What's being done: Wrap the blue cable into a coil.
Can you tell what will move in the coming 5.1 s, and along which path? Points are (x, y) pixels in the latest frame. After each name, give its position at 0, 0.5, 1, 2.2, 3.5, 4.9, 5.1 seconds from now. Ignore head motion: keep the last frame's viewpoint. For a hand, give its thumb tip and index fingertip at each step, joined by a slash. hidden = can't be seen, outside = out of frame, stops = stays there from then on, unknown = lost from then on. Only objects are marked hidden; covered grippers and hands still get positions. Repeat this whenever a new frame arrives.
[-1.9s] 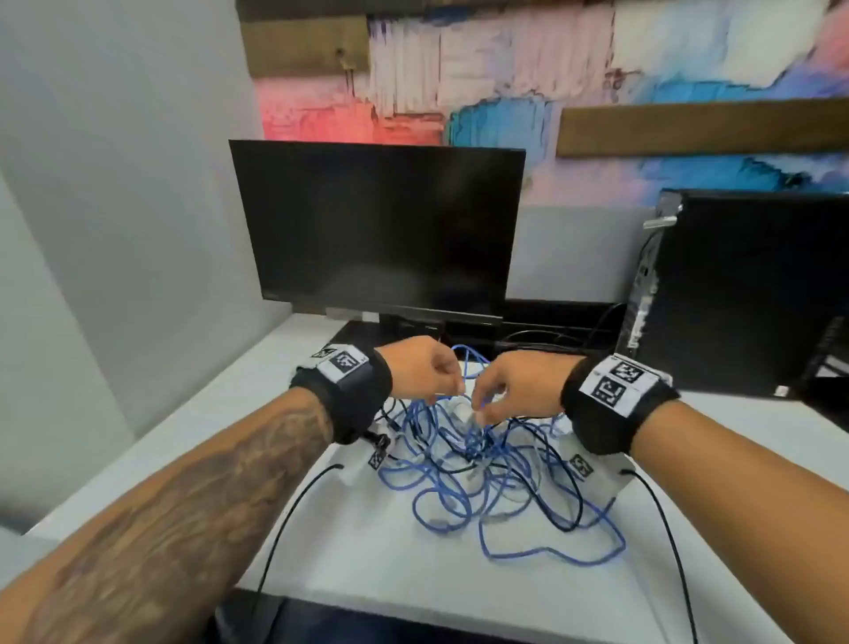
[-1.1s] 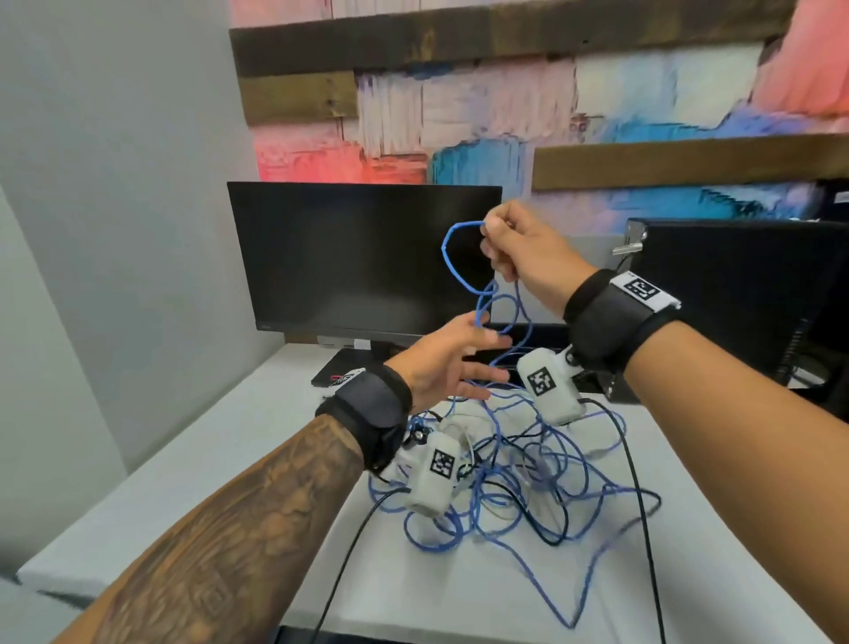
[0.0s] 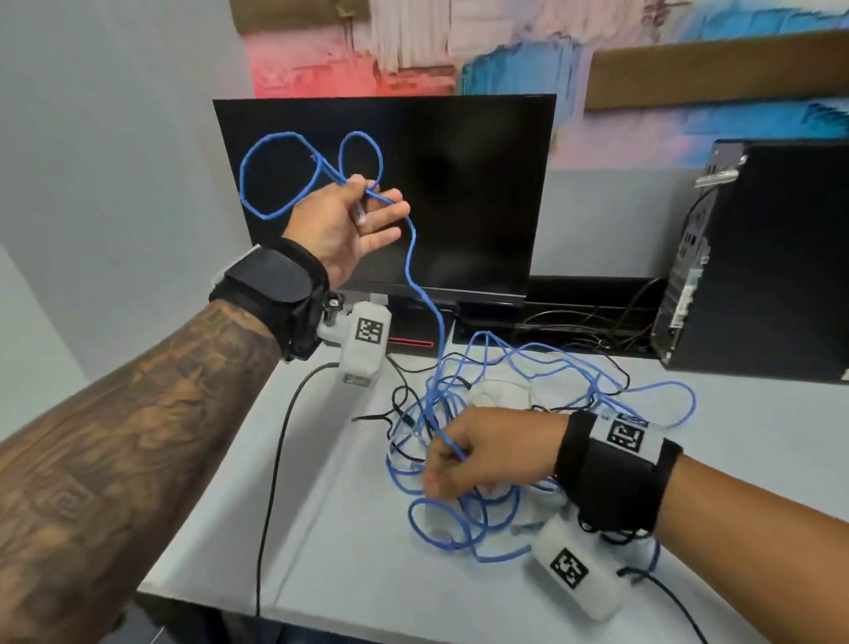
blue ethernet cable: (348, 189) (436, 272) (325, 203) (415, 311) (456, 363) (462, 344) (456, 350)
tangled pile of blue, black and white cables: (497, 432) (704, 425) stops
left hand: (355, 180)/(375, 184) (478, 279)/(471, 293) (356, 184)/(367, 210) (439, 310)/(444, 321) (440, 303)/(443, 320) (431, 305)/(450, 318) (402, 293)/(450, 336)
right hand: (427, 486)/(429, 485) (471, 224)/(478, 223) (450, 313)/(453, 306) (669, 381)/(639, 327) (494, 259)/(486, 263) (474, 278)/(469, 288) (479, 269)/(472, 278)

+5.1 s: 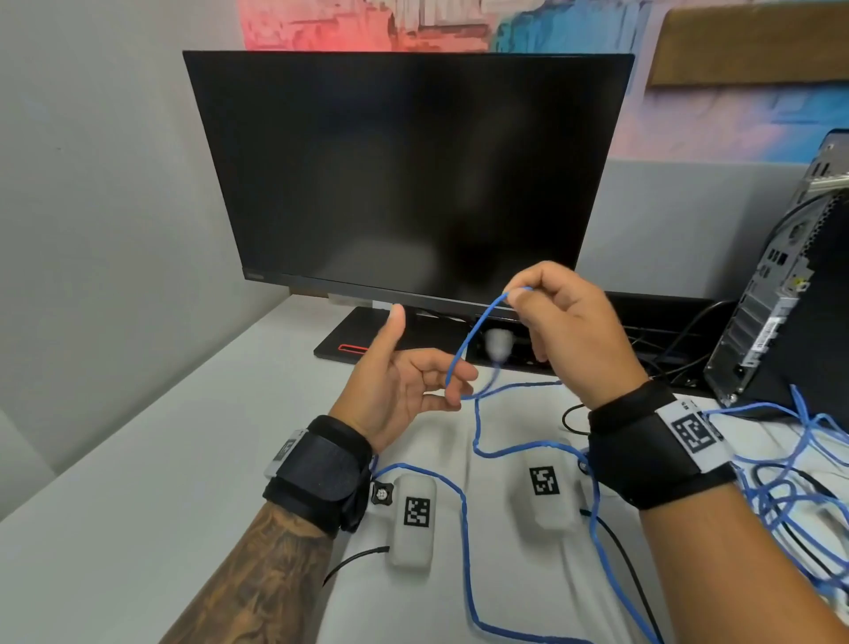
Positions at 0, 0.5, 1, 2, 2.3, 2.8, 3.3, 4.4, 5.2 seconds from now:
blue ethernet cable: (478, 396) (501, 405) (427, 408) (446, 384) (439, 389) (469, 374) (441, 410) (445, 367) (418, 381)
left hand: (411, 314)/(471, 373) (449, 356)/(470, 362) (405, 320)/(422, 315) (414, 324)/(429, 317) (401, 324)/(414, 311) (413, 333)/(428, 342) (421, 334)/(426, 346) (431, 343)/(454, 345) (382, 318)/(394, 312)
right hand: (515, 289)/(504, 300) (555, 309)/(546, 319) (431, 421)/(434, 424) (452, 350)/(421, 338) (438, 355)/(426, 366) (506, 286)/(500, 330) (468, 338)/(460, 339) (441, 371)/(447, 385) (418, 409)/(403, 386)

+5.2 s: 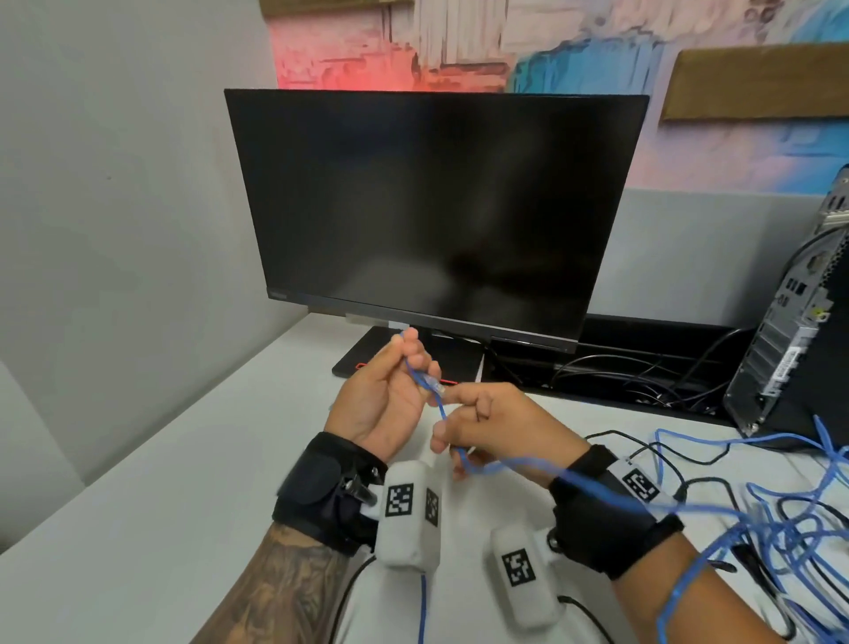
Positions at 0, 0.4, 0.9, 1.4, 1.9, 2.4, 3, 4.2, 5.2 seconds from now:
blue ethernet cable: (438, 402) (438, 388) (467, 374) (399, 365) (428, 380) (471, 384) (399, 368) (433, 373) (477, 385)
left hand: (403, 340)/(416, 334) (421, 345)/(443, 352) (458, 364)/(483, 380) (373, 335)/(385, 330) (424, 347)/(446, 359) (459, 365)/(488, 385) (381, 341)/(397, 334) (408, 339)/(426, 340) (475, 375)/(498, 397)
right hand: (438, 431)/(424, 408) (463, 416)/(436, 379) (491, 365)/(485, 369) (439, 385)/(445, 407) (458, 391)/(430, 389) (496, 353)/(494, 357) (438, 429)/(408, 441) (456, 395)/(439, 394) (504, 347)/(499, 354)

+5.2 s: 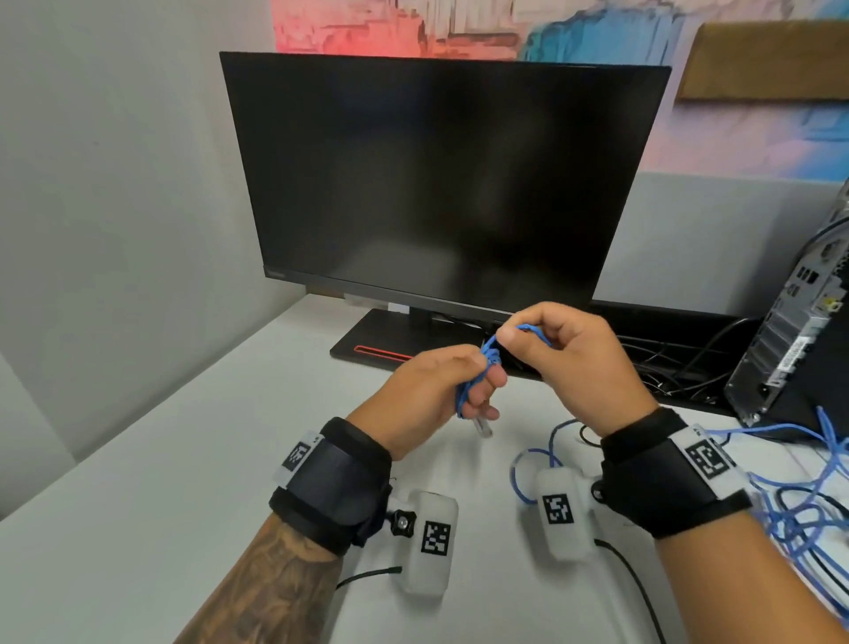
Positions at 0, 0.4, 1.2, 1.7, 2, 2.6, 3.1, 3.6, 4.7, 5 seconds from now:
blue ethernet cable: (480, 368) (413, 351) (458, 358) (402, 353) (445, 347) (464, 372) (469, 364) (480, 369) (463, 374) (464, 372)
left hand: (479, 357)/(501, 381) (390, 314)/(411, 311) (433, 317)/(451, 349) (380, 319)/(407, 313) (440, 341)/(451, 366) (450, 333)/(449, 377) (442, 324)/(455, 366) (461, 336)/(480, 370) (436, 334)/(450, 361) (435, 337)/(470, 357)
right hand: (510, 330)/(504, 337) (451, 389)/(437, 404) (491, 350)/(476, 360) (443, 417)/(456, 441) (471, 396)/(474, 412) (551, 328)/(540, 325) (464, 379)/(456, 370) (482, 372)/(490, 374) (516, 343)/(500, 338) (486, 347)/(473, 338)

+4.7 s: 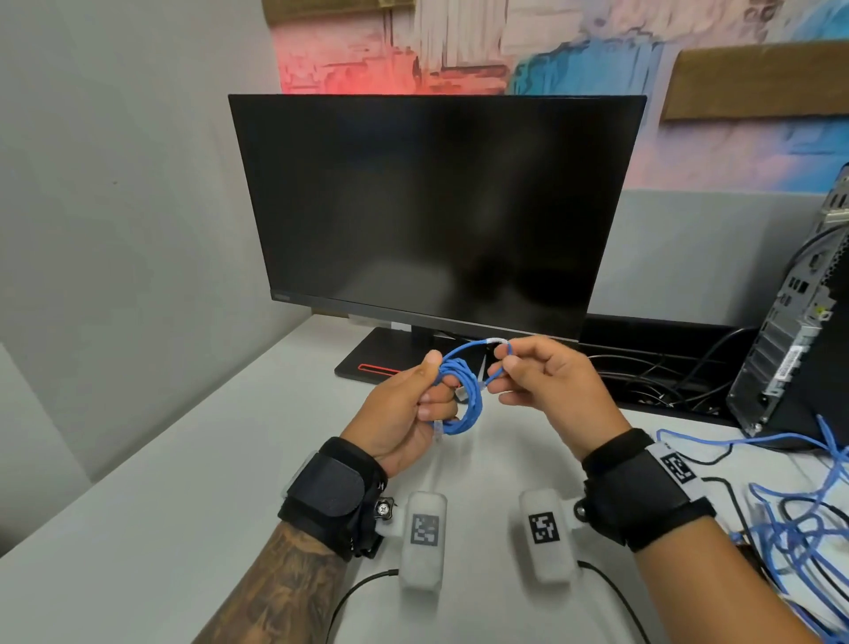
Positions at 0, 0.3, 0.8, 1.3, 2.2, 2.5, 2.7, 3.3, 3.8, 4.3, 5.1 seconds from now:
blue ethernet cable: (460, 390) (461, 388) (467, 382) (471, 396) (496, 415) (469, 382) (472, 391) (485, 411) (494, 418) (491, 405) (478, 408)
left hand: (433, 352)/(447, 378) (433, 355)/(466, 373) (436, 349)/(467, 371) (482, 381)/(483, 382) (488, 380)/(504, 393) (449, 349)/(476, 365) (453, 357)/(482, 374) (477, 379)/(491, 394) (489, 392)/(493, 406) (476, 369)/(498, 378) (465, 375)/(488, 384)
right hand: (511, 359)/(496, 354) (482, 363)/(469, 355) (470, 365)/(471, 362) (484, 363)/(475, 352) (563, 298)/(548, 297) (503, 361)/(498, 346) (486, 373)/(478, 375) (506, 351)/(499, 358) (497, 351)/(494, 362) (517, 329)/(509, 334) (482, 371)/(472, 373)

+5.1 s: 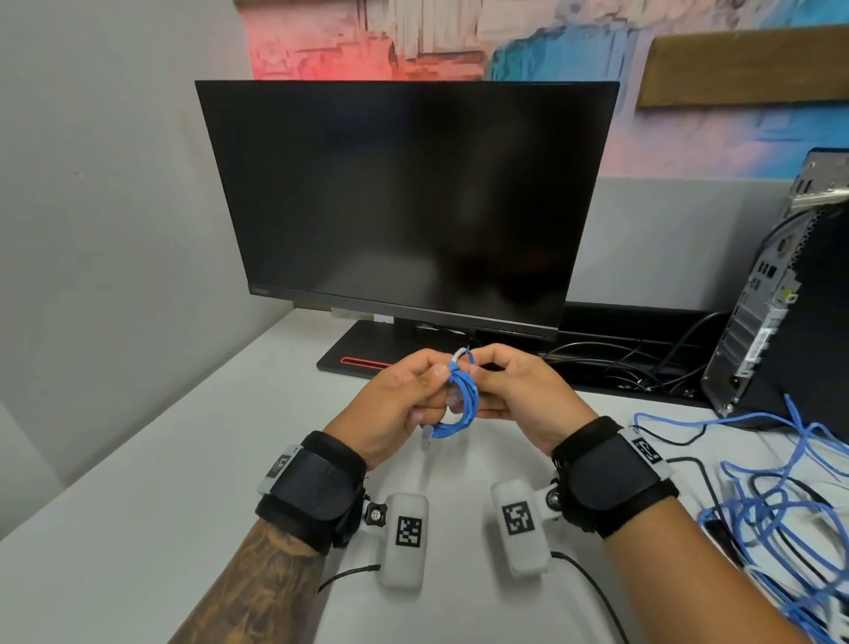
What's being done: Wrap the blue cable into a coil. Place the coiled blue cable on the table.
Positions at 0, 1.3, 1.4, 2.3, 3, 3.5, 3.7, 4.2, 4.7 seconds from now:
blue ethernet cable: (459, 397) (442, 383) (450, 386) (466, 388) (450, 380) (441, 377) (425, 411) (375, 426) (355, 413)
tangled pile of blue, black and white cables: (776, 511) (776, 511) (776, 511) (776, 511) (776, 511) (776, 511) (776, 511) (776, 511) (736, 564)
left hand: (445, 365)/(468, 373) (446, 353)/(454, 361) (445, 346)/(455, 363) (468, 378)/(470, 375) (447, 361)/(462, 341) (432, 343)/(445, 340) (425, 379)/(430, 377) (382, 402)/(366, 404) (340, 410)/(327, 412)
right hand: (462, 360)/(453, 363) (459, 341)/(451, 346) (461, 340)/(452, 347) (507, 310)/(496, 323) (461, 356)/(455, 387) (438, 368)/(427, 374) (426, 416)/(431, 416) (641, 428)/(633, 423) (621, 423)/(610, 427)

